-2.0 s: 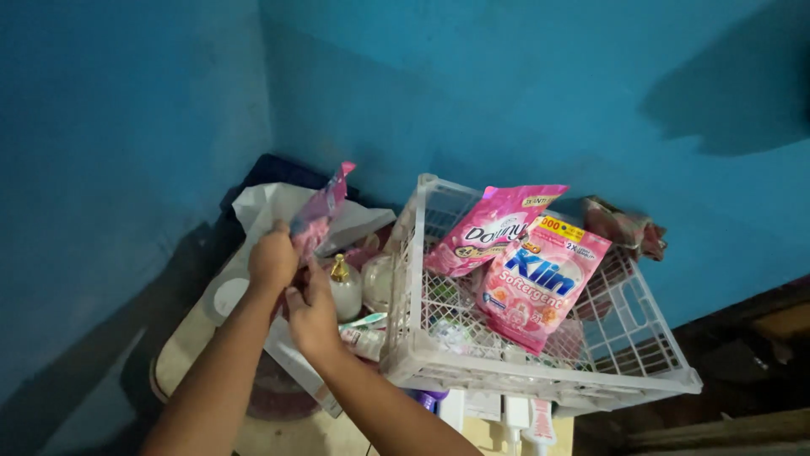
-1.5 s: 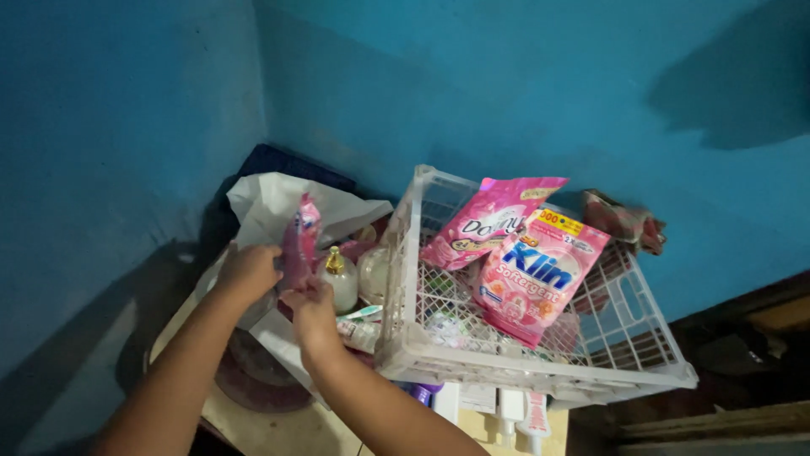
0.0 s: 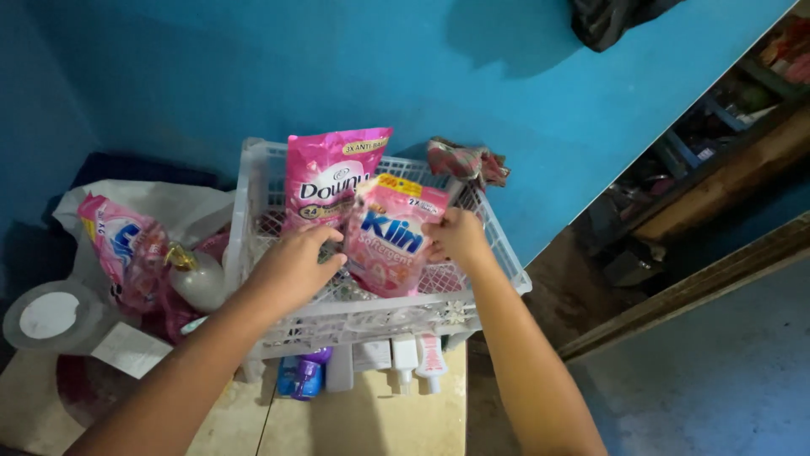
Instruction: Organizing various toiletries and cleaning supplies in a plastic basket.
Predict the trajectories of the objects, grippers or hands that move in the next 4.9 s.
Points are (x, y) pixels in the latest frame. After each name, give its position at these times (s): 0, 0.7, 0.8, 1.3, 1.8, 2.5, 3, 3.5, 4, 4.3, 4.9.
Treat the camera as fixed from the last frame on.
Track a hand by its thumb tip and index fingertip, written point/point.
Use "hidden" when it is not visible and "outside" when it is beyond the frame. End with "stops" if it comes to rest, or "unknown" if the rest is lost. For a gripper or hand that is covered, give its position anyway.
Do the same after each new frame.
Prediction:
pink So Klin Softergent pouch: (394, 236) (184, 135) (110, 160) (86, 193) (171, 223) (171, 204) stops
pink and blue Downy pouch: (332, 184) (332, 184) (332, 184) (332, 184) (332, 184) (332, 184) (332, 184) (332, 184) (332, 184) (332, 184) (364, 273)
left hand: (343, 260)/(337, 240) (124, 194)/(116, 180) (43, 217)/(44, 204) outside (108, 215)/(116, 192) (75, 234)/(77, 210) (85, 234)/(80, 215) (57, 248)/(26, 230) (203, 262)/(203, 231) (323, 274)/(322, 251) (324, 271)/(320, 241)
right hand: (425, 227)/(428, 229) (272, 110)/(260, 103) (201, 137)/(194, 138) (101, 228)/(126, 206) (205, 231)/(210, 219) (201, 213)/(209, 202) (190, 225)/(200, 213) (96, 283)/(104, 234) (257, 243)/(242, 214) (390, 272)/(400, 265) (382, 292)/(388, 260)

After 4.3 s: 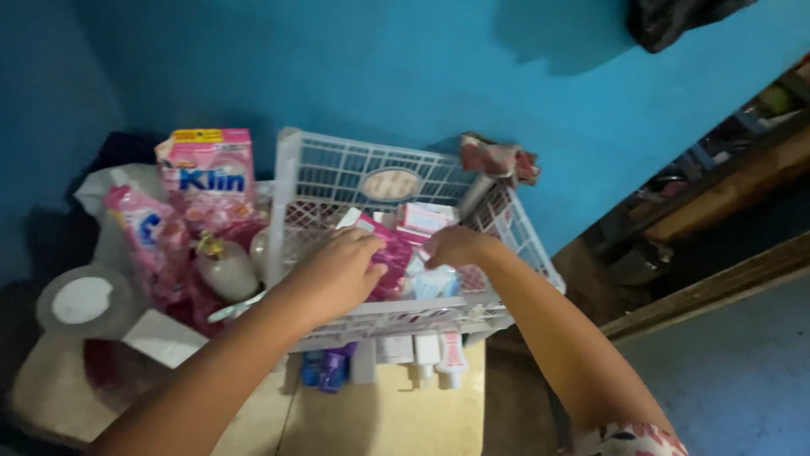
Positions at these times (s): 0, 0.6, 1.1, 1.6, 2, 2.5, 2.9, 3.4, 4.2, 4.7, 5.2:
pink and blue Downy pouch: (399, 263) (412, 265) (432, 232) (644, 393) outside (462, 422) (443, 402) (424, 413) (437, 434) (441, 396) (445, 434)
left hand: (382, 269)/(379, 245) (377, 264)/(371, 233) (394, 261)/(387, 188) (509, 340)/(466, 251) (415, 449)/(417, 431) (409, 441)/(392, 448) (406, 430)/(392, 431) (395, 420)/(389, 403) outside/(397, 414) (420, 446)/(398, 381) outside/(403, 425)
right hand: (429, 264)/(436, 258) (417, 284)/(420, 251) (440, 216)/(421, 201) (616, 247)/(607, 267) (505, 429)/(488, 418) (533, 433)/(587, 411) (447, 420)/(445, 410) (439, 412)/(431, 407) (456, 428)/(453, 419) (459, 369)/(451, 365) (468, 422)/(467, 415)

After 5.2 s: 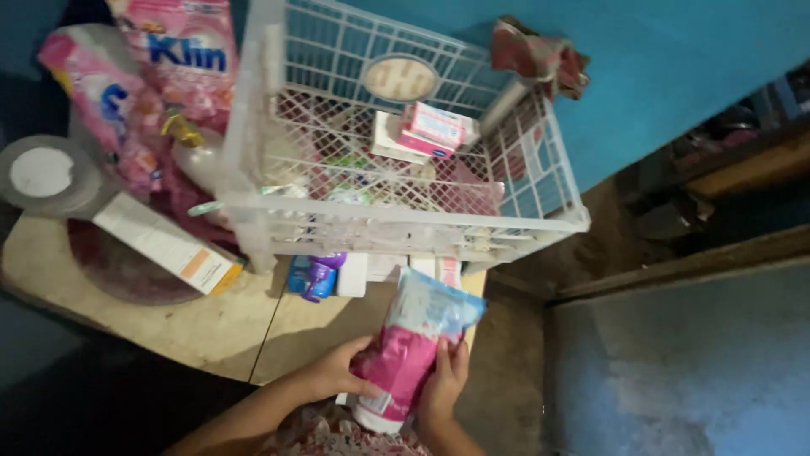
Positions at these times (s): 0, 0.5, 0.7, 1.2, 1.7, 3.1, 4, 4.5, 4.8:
pink and blue Downy pouch: (413, 348) (342, 328) (259, 304) (71, 266) (169, 100) (151, 112) (123, 129) stops
clear round container with white label: (46, 174) (46, 174) (46, 174) (46, 174) (46, 174) (57, 178) stops
left hand: (377, 392)/(378, 336) (322, 390)/(329, 333) (252, 348)/(256, 323) (24, 284)/(54, 267) (61, 209)/(56, 191) (128, 216)/(22, 199) (140, 222)/(40, 191) (143, 230)/(25, 210) (117, 218)/(11, 203)
right hand: (442, 343)/(442, 337) (383, 329)/(391, 296) (312, 296)/(313, 268) (115, 355)/(109, 283) (176, 191)/(196, 146) (183, 127)/(173, 101) (132, 240)/(150, 171) (138, 238)/(152, 167) (145, 222)/(143, 163)

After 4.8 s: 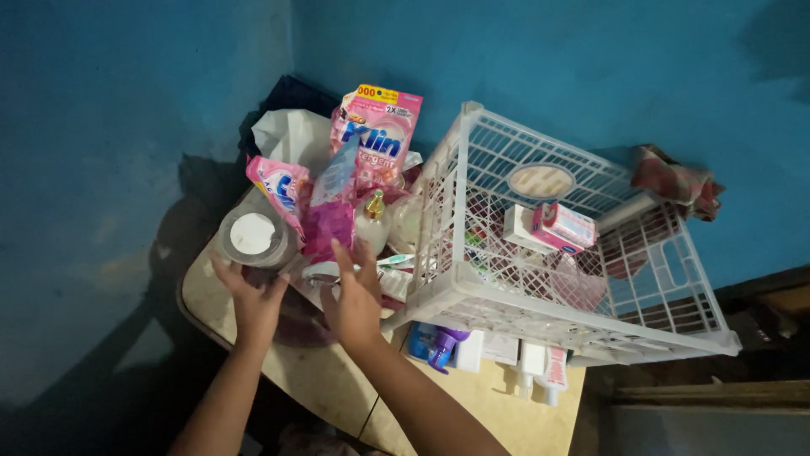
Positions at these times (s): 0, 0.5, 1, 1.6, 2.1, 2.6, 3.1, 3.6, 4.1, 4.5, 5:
pink and blue Downy pouch: (332, 209) (329, 187) (320, 178) (318, 159) (315, 164) (317, 149) (352, 159) (341, 150) (362, 166) stops
pink and white soap box: (566, 224) (566, 224) (566, 224) (566, 224) (566, 224) (566, 224) (566, 224) (566, 224) (566, 224) (566, 224) (545, 243)
clear round container with white label: (256, 237) (253, 234) (259, 238) (269, 231) (262, 233) (267, 228) (273, 223) (269, 219) (265, 237) stops
left hand: (288, 275)/(214, 249) (285, 270)/(230, 234) (277, 267)/(233, 234) (294, 235)/(261, 184) (272, 233)/(237, 182) (273, 228)/(256, 197) (278, 225)/(265, 197) (284, 224)/(258, 195) (263, 231)/(242, 198) (449, 230)/(462, 178) (537, 265)/(541, 236)
right hand: (322, 287)/(340, 240) (322, 228)/(325, 219) (337, 242)/(327, 223) (332, 194)/(333, 178) (322, 230)/(317, 194) (337, 185)/(332, 165) (404, 134)/(409, 133) (354, 159)/(374, 132) (307, 239)/(314, 199) (444, 263)/(444, 209) (549, 282)/(549, 222)

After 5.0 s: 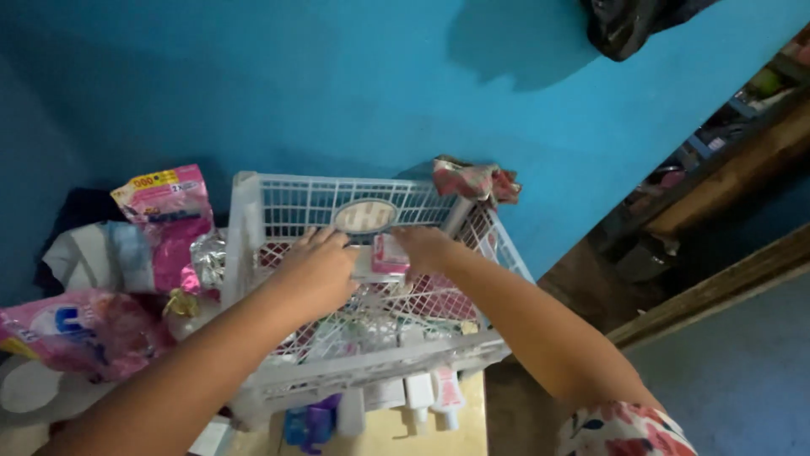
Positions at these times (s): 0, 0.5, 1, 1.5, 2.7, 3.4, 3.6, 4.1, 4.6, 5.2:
pink and white soap box: (390, 251) (357, 229) (315, 270) (356, 267) (399, 382) (390, 387) stops
pink Vaseline box: (390, 269) (390, 269) (376, 259) (418, 245) (422, 375) hidden hidden hidden hidden hidden
white box with green logo: (364, 265) (364, 265) (364, 265) (364, 265) (364, 265) (364, 265) (364, 265) (364, 265) (371, 257) (382, 261)
small white box: hidden hidden hidden hidden (425, 236) (425, 236) (425, 236) hidden hidden (400, 241)
left hand: (356, 284)/(354, 254) (366, 260)/(339, 229) (306, 267)/(297, 237) (356, 289)/(333, 228) (397, 397)/(381, 357) (420, 438)/(411, 407) (467, 454)/(458, 435) (365, 302)/(345, 289) (360, 298)/(354, 230) (377, 300)/(351, 243)
right hand: (409, 284)/(391, 228) (365, 261)/(360, 212) (392, 278)/(378, 228) (415, 272)/(416, 207) (427, 371)/(430, 347) (444, 390)/(446, 386) (476, 391)/(476, 399) (401, 277)/(386, 245) (378, 275)/(360, 234) (411, 239)/(407, 225)

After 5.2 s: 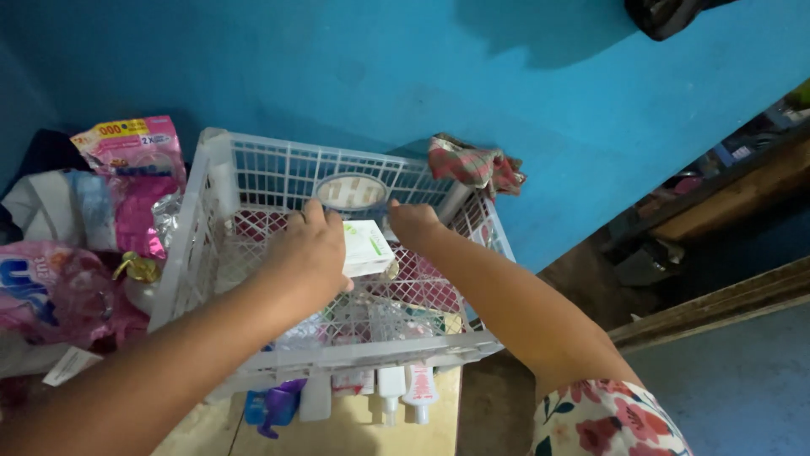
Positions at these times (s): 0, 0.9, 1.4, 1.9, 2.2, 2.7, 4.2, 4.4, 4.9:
white box with green logo: (363, 248) (438, 450) (396, 401) (359, 378) (362, 361) (348, 366) hidden hidden hidden
small white box: (390, 228) (482, 443) (426, 365) hidden hidden hidden hidden hidden hidden
left hand: (350, 290)/(329, 227) outside/(415, 410) (389, 427)/(378, 395) (372, 392)/(341, 370) (379, 383)/(360, 366) (373, 393)/(354, 363) outside outside outside
right hand: (402, 227)/(398, 212) (476, 437)/(483, 418) (424, 372)/(434, 353) (378, 408)/(378, 369) (373, 368)/(385, 346) (374, 368)/(373, 346) outside outside outside

